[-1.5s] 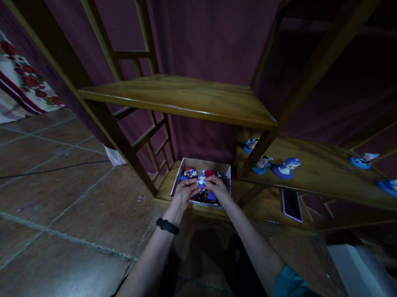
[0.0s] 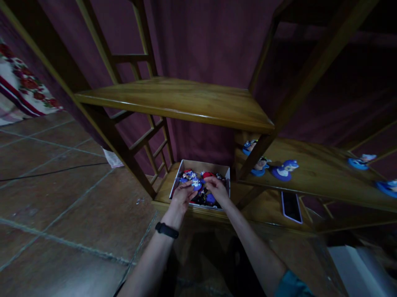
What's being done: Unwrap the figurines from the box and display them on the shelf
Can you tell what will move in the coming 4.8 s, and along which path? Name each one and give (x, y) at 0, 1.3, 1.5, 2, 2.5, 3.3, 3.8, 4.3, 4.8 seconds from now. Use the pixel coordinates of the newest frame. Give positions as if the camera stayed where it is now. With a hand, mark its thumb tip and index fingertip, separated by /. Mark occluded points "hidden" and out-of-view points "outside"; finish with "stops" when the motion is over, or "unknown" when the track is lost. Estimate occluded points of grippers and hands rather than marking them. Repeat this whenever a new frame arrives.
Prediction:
left hand: (194, 188)/(192, 183) (199, 185)/(197, 180) (199, 185)/(197, 181) (200, 185)/(198, 181) (201, 185)/(199, 179) (199, 188)/(197, 183) (199, 188)/(197, 181) (196, 187)/(192, 184) (200, 186)/(196, 184)

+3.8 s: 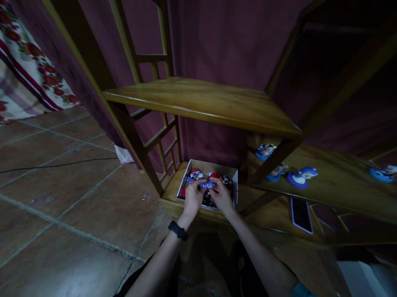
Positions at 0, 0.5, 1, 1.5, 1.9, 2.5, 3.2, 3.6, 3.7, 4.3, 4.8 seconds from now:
right hand: (211, 190)/(210, 179) (213, 186)/(211, 181) (212, 188)/(211, 184) (213, 187)/(211, 185) (214, 186)/(211, 185) (214, 187)/(214, 186) (214, 187)/(215, 186) (210, 189)/(210, 181) stops

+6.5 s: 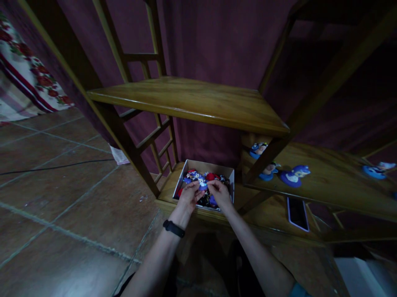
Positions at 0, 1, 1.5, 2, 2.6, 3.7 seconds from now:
left hand: (200, 185)/(199, 183) (200, 186)/(199, 182) (207, 188)/(205, 182) (207, 191)/(204, 183) (207, 189)/(205, 176) (206, 183)/(202, 180)
right hand: (210, 186)/(207, 185) (209, 190)/(203, 183) (208, 186)/(207, 184) (207, 188)/(206, 184) (209, 186)/(209, 179) (208, 189)/(207, 177)

